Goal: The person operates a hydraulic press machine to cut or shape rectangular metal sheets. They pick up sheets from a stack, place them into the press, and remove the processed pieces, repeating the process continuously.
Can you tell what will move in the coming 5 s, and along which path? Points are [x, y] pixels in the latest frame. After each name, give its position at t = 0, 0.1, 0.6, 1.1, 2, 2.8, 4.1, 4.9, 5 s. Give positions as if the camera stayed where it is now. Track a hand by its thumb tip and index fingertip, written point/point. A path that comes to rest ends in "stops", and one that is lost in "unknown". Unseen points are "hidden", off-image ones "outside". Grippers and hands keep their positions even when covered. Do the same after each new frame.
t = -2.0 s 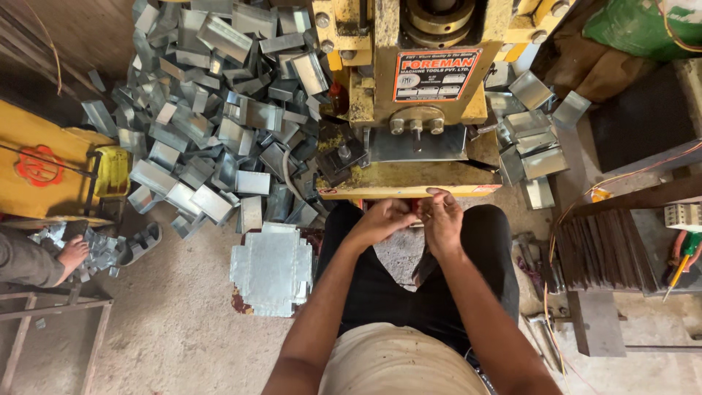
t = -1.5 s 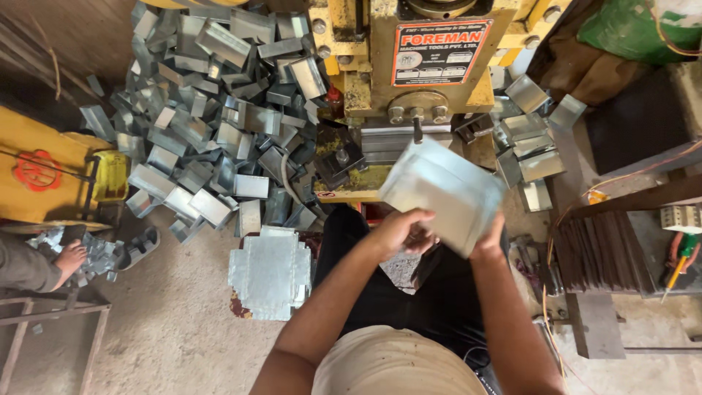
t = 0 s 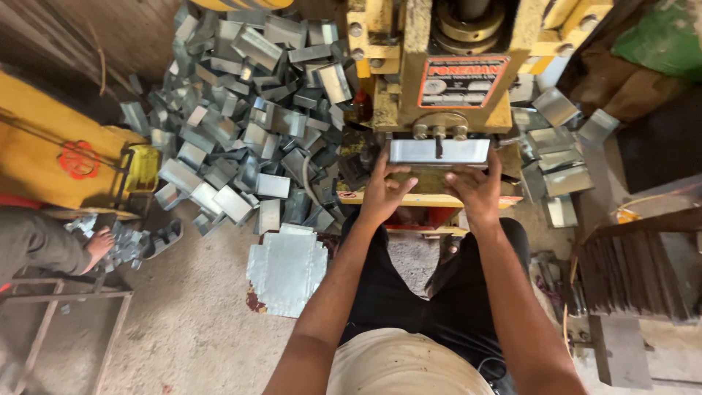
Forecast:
galvanized metal sheet tray: [439, 154] [438, 158] [489, 201] [513, 181] [555, 148] stops
notched galvanized metal sheet: [286, 271] [286, 271] [286, 271] [286, 271] [284, 267] [283, 263] [285, 264] [276, 265] [275, 227]
left hand: [412, 182]/[387, 152] [414, 181]/[385, 152] [389, 257]/[393, 241] [322, 266]/[310, 239] [285, 293]/[261, 313] [297, 287]/[263, 300] [322, 277]/[324, 259] [264, 267]/[263, 274] [271, 253]/[268, 260]
right hand: [452, 179]/[487, 152] [452, 176]/[474, 151] [539, 218]/[519, 210] [542, 205]/[516, 212] [516, 220]/[492, 220] [519, 229]/[495, 227] [507, 232]/[486, 231] [471, 230]/[461, 234] [468, 233]/[455, 235]

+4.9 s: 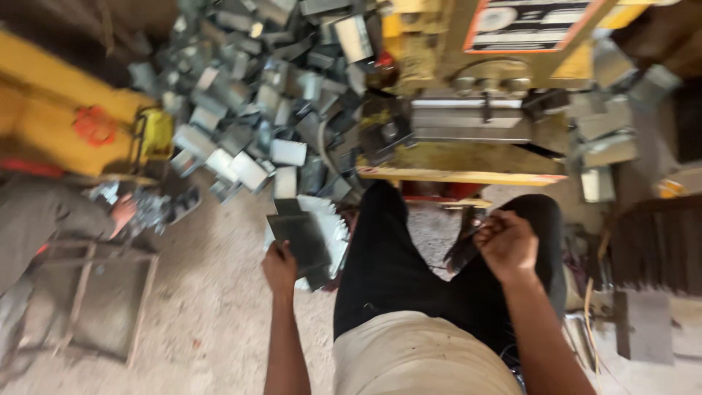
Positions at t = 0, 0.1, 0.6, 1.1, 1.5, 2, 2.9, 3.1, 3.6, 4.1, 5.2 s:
notched galvanized metal sheet: [299, 242] [298, 206] [460, 183] [475, 161] [473, 155] [477, 154] [460, 161] [469, 151] [475, 147] [469, 145] [468, 143]
left hand: [286, 241]/[285, 248] [295, 230]/[291, 237] [412, 169]/[412, 179] [424, 183]/[427, 180] [420, 171]/[425, 164] [396, 157]/[426, 159] [441, 194]/[443, 181] [428, 168]/[429, 165] [420, 174]/[430, 175] [406, 166]/[421, 168] [433, 178]/[430, 163]
right hand: [509, 214]/[498, 217] [507, 216]/[491, 218] [511, 221]/[496, 213] [526, 193]/[534, 169] [526, 179]/[529, 158] [579, 167]/[530, 152] [572, 205]/[556, 198] [543, 185]/[523, 185] [562, 175]/[518, 166] [572, 172]/[513, 168] [481, 183]/[466, 187]

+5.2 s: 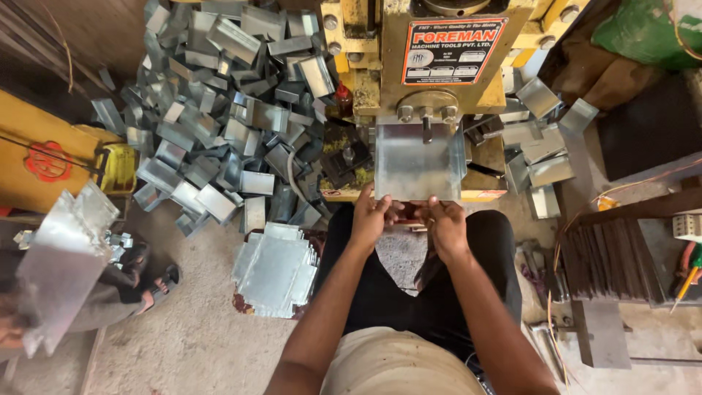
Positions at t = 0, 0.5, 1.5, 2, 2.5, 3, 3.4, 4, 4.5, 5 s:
notched galvanized metal sheet: [418, 162] [418, 162] [443, 226] [431, 169] [426, 153] [425, 148] [432, 142] [462, 201] [546, 84] [533, 95]
notched metal sheet with tarnished edges: [64, 269] [64, 269] [64, 269] [64, 269] [64, 269] [64, 269] [64, 269] [64, 269] [64, 269] [228, 260]
left hand: [390, 195]/[387, 182] [394, 203]/[394, 201] [408, 210]/[408, 224] [403, 212]/[383, 181] [390, 183]/[384, 165] [391, 179]/[369, 172] [408, 177]/[369, 151] [399, 265]/[398, 235] [323, 236]/[333, 230] [338, 241]/[346, 235]
right hand: [433, 197]/[420, 202] [432, 194]/[422, 198] [481, 197]/[467, 182] [434, 208]/[470, 182] [442, 182]/[463, 158] [445, 180]/[470, 160] [446, 174]/[483, 149] [512, 215]/[488, 205] [452, 206]/[433, 214] [292, 288]/[290, 268]

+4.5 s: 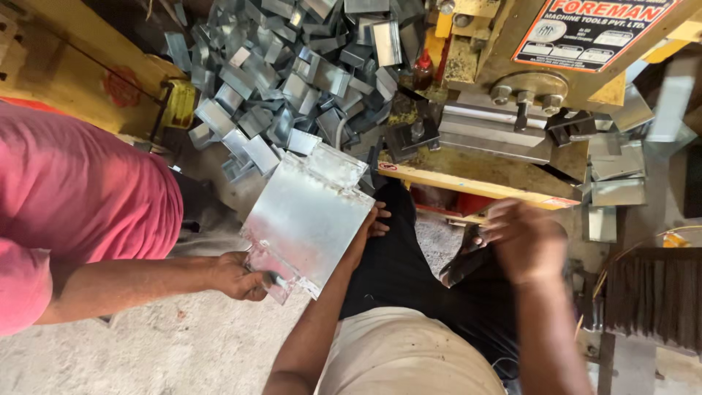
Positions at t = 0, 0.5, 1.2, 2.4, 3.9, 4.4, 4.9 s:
notched galvanized metal sheet: [669, 101] [648, 109] stops
notched metal sheet with tarnished edges: [308, 221] [320, 212] [494, 188] [506, 160] [515, 168] [499, 158] [500, 153]
left hand: [374, 208]/[383, 205] [389, 217]/[396, 214] [439, 192]/[440, 177] [442, 166]/[444, 168] [455, 165]/[457, 169] [439, 162]/[445, 161] [418, 145]/[438, 161]
right hand: [529, 211]/[504, 214] [341, 251]/[340, 231] [542, 198]/[537, 187] [577, 187]/[549, 172] [568, 212]/[566, 198] [564, 196]/[535, 186] [590, 193]/[537, 181]

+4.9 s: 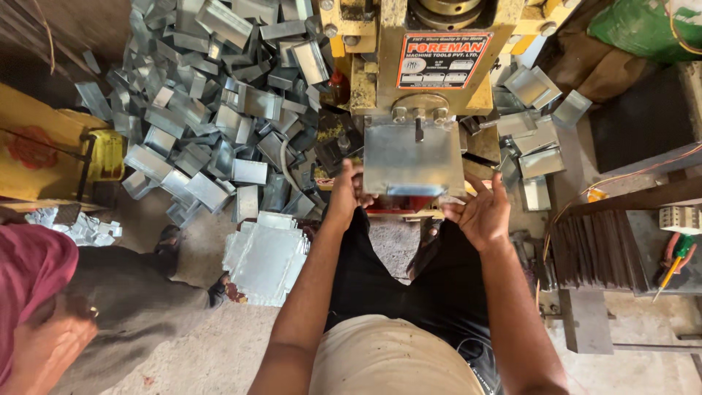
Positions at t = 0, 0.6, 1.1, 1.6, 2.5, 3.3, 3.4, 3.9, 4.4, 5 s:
notched metal sheet with tarnished edges: [412, 158] [437, 159] [409, 154] [414, 151] [438, 162] [418, 144] [418, 145] [418, 141] [423, 142] [367, 209]
left hand: [345, 162]/[369, 173] [388, 186]/[406, 186] [378, 189]/[364, 166] [383, 203]/[387, 193] [424, 182]/[428, 200] [379, 173]/[378, 161] [377, 172]/[371, 152] [379, 169]/[359, 147] [395, 175]/[369, 141] [339, 219]/[339, 220]
right hand: [500, 175]/[457, 172] [477, 178]/[475, 169] [425, 191]/[419, 195] [425, 188]/[423, 190] [491, 184]/[459, 179] [430, 172]/[460, 150] [431, 173]/[460, 149] [434, 171]/[469, 152] [434, 169]/[456, 146] [402, 224]/[409, 198]

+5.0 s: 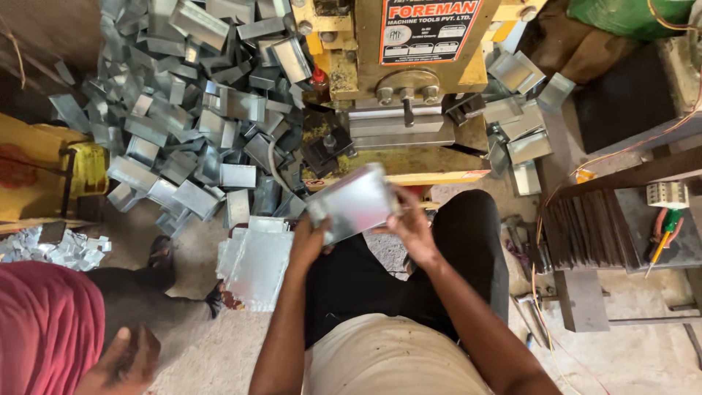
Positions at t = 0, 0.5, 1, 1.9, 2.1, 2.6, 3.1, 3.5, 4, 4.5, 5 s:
notched metal sheet with tarnished edges: [351, 204] [151, 200] [103, 290] outside stops
notched galvanized metal sheet: [256, 264] [256, 264] [256, 264] [257, 262] [258, 259] [251, 250] [349, 222] [408, 162] [403, 149] [412, 130] [418, 161]
left hand: [328, 216]/[328, 216] [158, 278]/[226, 265] [147, 322]/[152, 295] [248, 285]/[219, 300] [248, 280]/[221, 298] [227, 259]/[209, 259] [302, 207]/[290, 192] [365, 187]/[370, 186] [350, 166]/[362, 173] [331, 169]/[370, 167] [390, 191]/[394, 171]
right hand: [391, 216]/[397, 189] [398, 216]/[390, 212] [400, 218]/[393, 218] [407, 221]/[401, 221] [408, 220]/[402, 221] [410, 222]/[404, 222] [401, 267]/[395, 229] [452, 187]/[454, 163] [459, 164]/[454, 149] [481, 142]/[458, 142] [417, 234]/[401, 233]

